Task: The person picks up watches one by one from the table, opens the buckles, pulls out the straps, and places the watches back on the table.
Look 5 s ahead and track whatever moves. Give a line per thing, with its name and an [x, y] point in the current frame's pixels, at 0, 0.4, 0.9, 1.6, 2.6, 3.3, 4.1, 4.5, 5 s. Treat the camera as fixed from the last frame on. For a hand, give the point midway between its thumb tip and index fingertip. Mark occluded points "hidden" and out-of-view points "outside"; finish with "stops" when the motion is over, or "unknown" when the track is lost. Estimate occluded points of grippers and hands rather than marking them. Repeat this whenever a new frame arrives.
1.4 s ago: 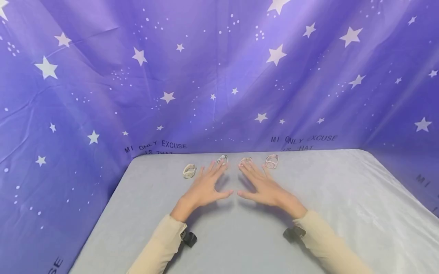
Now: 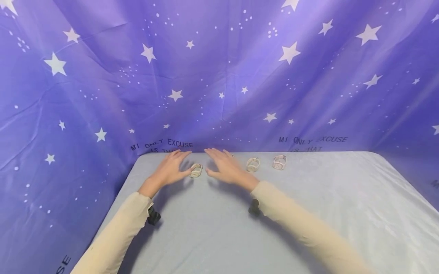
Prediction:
cream-colored wristwatch: [195, 170] [195, 170] [196, 171] [195, 170] [202, 162] [230, 150] [246, 153] stops
left hand: [193, 160] [191, 167] [193, 171] [194, 170] [203, 164] [231, 153] [245, 155] stops
right hand: [208, 160] [205, 162] [204, 168] [201, 169] [208, 163] [238, 152] [253, 156] stops

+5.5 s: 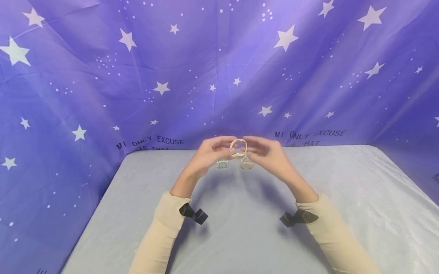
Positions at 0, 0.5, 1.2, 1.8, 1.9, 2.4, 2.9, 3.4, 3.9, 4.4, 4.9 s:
cream-colored wristwatch: [238, 148] [241, 150] [243, 153] [242, 157] stops
left hand: [239, 146] [241, 147] [244, 151] [244, 155] stops
right hand: [249, 147] [249, 145] [250, 148] [247, 154] stops

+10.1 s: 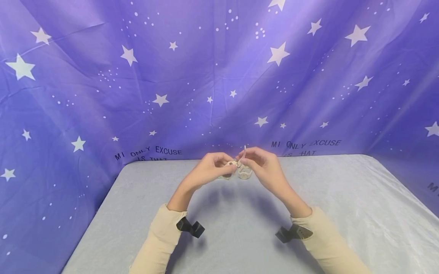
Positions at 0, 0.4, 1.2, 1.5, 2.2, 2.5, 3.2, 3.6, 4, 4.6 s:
left hand: [239, 168] [239, 169] [241, 170] [242, 167] [238, 167] [239, 163] [242, 163] stops
right hand: [243, 159] [242, 160] [241, 160] [242, 159] [247, 157] stops

